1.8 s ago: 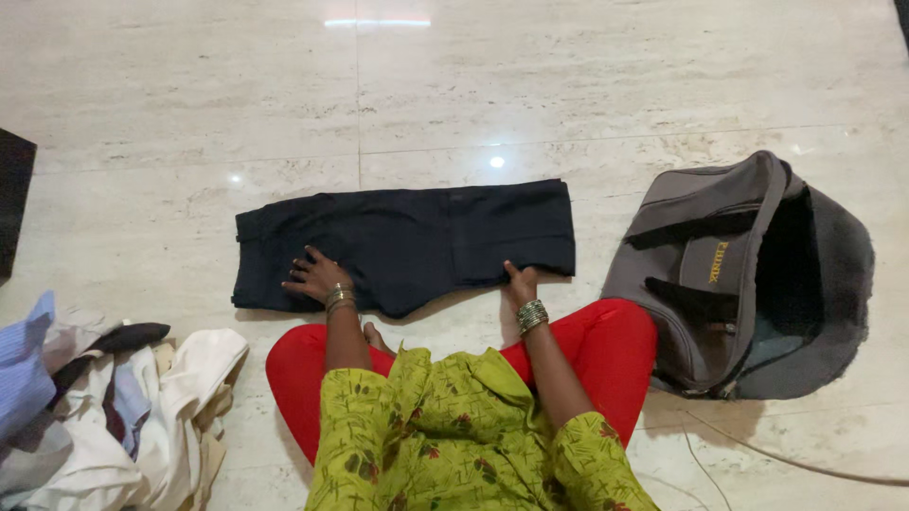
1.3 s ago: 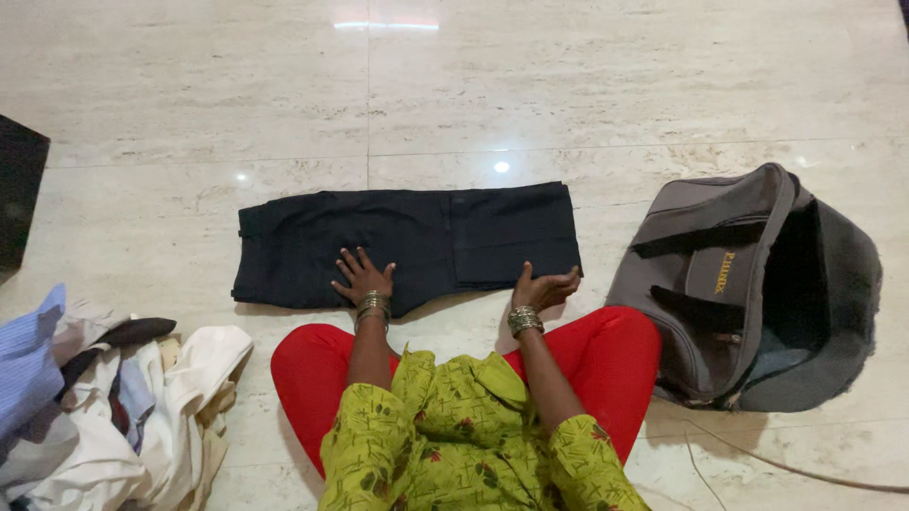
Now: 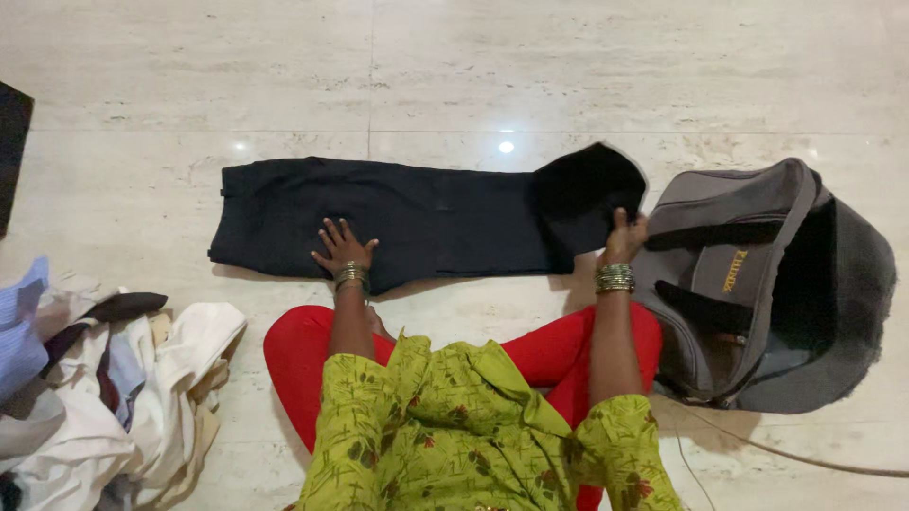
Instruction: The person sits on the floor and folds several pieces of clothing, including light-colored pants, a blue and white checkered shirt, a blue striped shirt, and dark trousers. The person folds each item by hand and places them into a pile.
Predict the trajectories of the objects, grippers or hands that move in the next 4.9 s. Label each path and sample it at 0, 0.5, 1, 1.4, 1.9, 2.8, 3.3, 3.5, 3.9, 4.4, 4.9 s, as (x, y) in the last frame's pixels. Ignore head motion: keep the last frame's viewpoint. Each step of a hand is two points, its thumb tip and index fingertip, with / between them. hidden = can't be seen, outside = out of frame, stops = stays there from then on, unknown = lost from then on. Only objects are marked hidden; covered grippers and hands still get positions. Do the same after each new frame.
gray duffel bag: (760, 284) (760, 284) (760, 284) (760, 284) (760, 284) (813, 309) (801, 321) stops
left hand: (379, 238)/(340, 217) (375, 238)/(336, 214) (370, 239)/(332, 215) (370, 238)/(331, 216) (364, 236)/(331, 214) (415, 245)/(395, 218) stops
right hand: (614, 204)/(622, 203) (562, 226)/(598, 201) (537, 222)/(566, 203) (461, 247)/(469, 240) (624, 222)/(636, 213) (606, 244)/(660, 217) (574, 221)/(587, 217) (570, 227)/(560, 203) (577, 224)/(590, 184) (621, 222)/(621, 218) (599, 203)/(635, 198)

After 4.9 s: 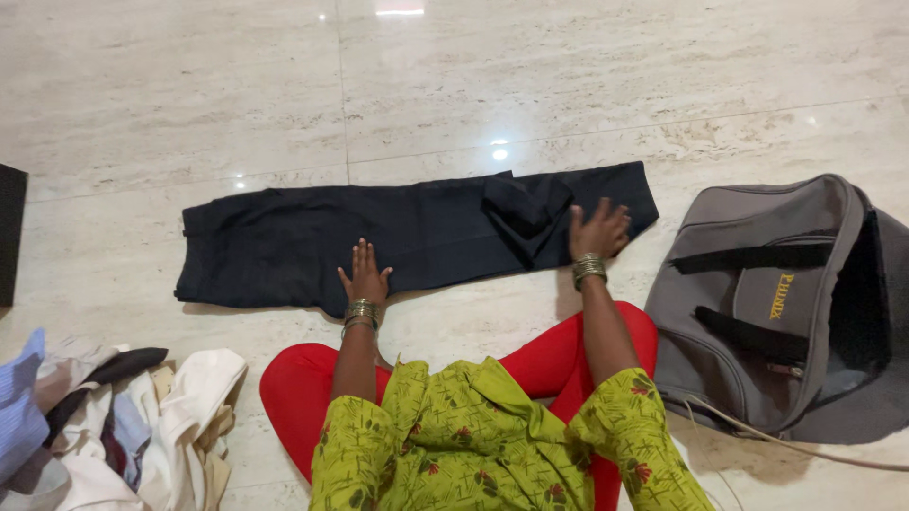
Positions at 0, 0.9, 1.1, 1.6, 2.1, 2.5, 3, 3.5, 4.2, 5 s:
dark navy trousers: (412, 237) (412, 235) (413, 234) (410, 233) (411, 231) (415, 235) (422, 238) (417, 255) (405, 275) (404, 280)
left hand: (390, 267)/(369, 242) (386, 267)/(365, 242) (385, 267)/(364, 242) (386, 266)/(364, 241) (384, 265)/(364, 242) (379, 264)/(368, 248) (387, 268)/(377, 250) (393, 269)/(382, 257) (368, 244)/(354, 248) (305, 279)/(318, 280)
right hand: (573, 206)/(609, 196) (526, 226)/(552, 196) (573, 207)/(607, 182) (573, 232)/(574, 212) (593, 243)/(602, 236) (510, 220)/(516, 206) (446, 203)/(451, 187) (436, 232)/(439, 229) (421, 302)/(422, 299) (436, 249)/(440, 247)

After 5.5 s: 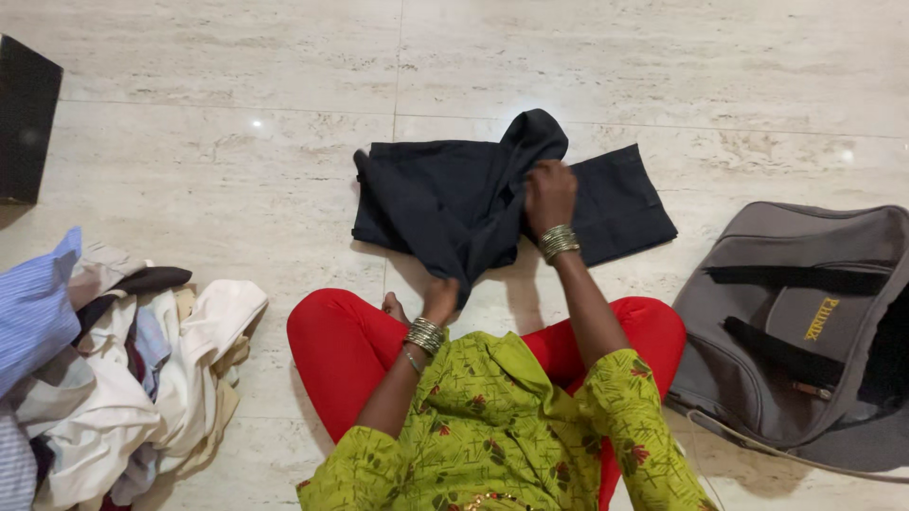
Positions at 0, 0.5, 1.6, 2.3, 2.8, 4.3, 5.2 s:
dark navy trousers: (490, 199) (501, 202) (485, 235) (471, 240) (481, 250) (513, 258) (506, 259)
left hand: (453, 272)/(451, 281) (468, 304)/(470, 313) (386, 223)/(371, 221) (413, 213)/(401, 220) (338, 207)/(333, 211) (430, 248)/(434, 245) (484, 290)/(477, 266)
right hand: (529, 181)/(531, 175) (450, 270)/(441, 242) (507, 258)/(507, 252) (480, 249)/(488, 225) (536, 248)/(540, 246) (556, 213)/(554, 198) (477, 310)/(504, 267)

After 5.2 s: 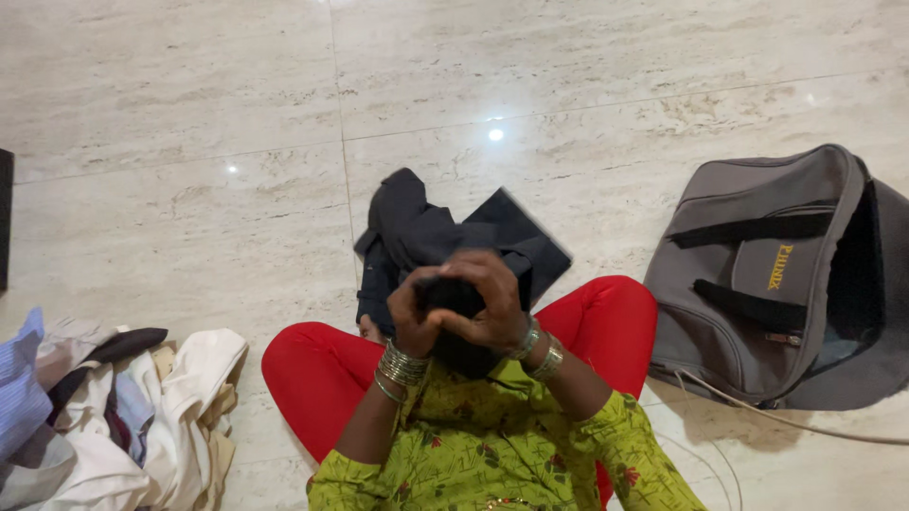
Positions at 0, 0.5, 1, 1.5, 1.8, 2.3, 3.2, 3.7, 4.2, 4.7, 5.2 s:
dark navy trousers: (454, 263) (452, 252) (446, 240) (438, 246) (438, 259) (380, 294) outside outside outside outside outside
left hand: (441, 296)/(432, 274) (406, 253)/(408, 224) (402, 259)/(363, 257) (435, 276)/(424, 265) (410, 279)/(414, 262) (353, 332)/(355, 315) outside outside outside outside (41, 453)/outside
right hand: (430, 315)/(448, 270) (503, 269)/(494, 244) (536, 230)/(560, 220) (462, 275)/(479, 245) (469, 284)/(460, 276) (492, 273)/(468, 266) (449, 280)/(433, 279) (441, 279)/(429, 279) (445, 280)/(433, 281) (440, 283)/(430, 282) (435, 288)/(425, 286)

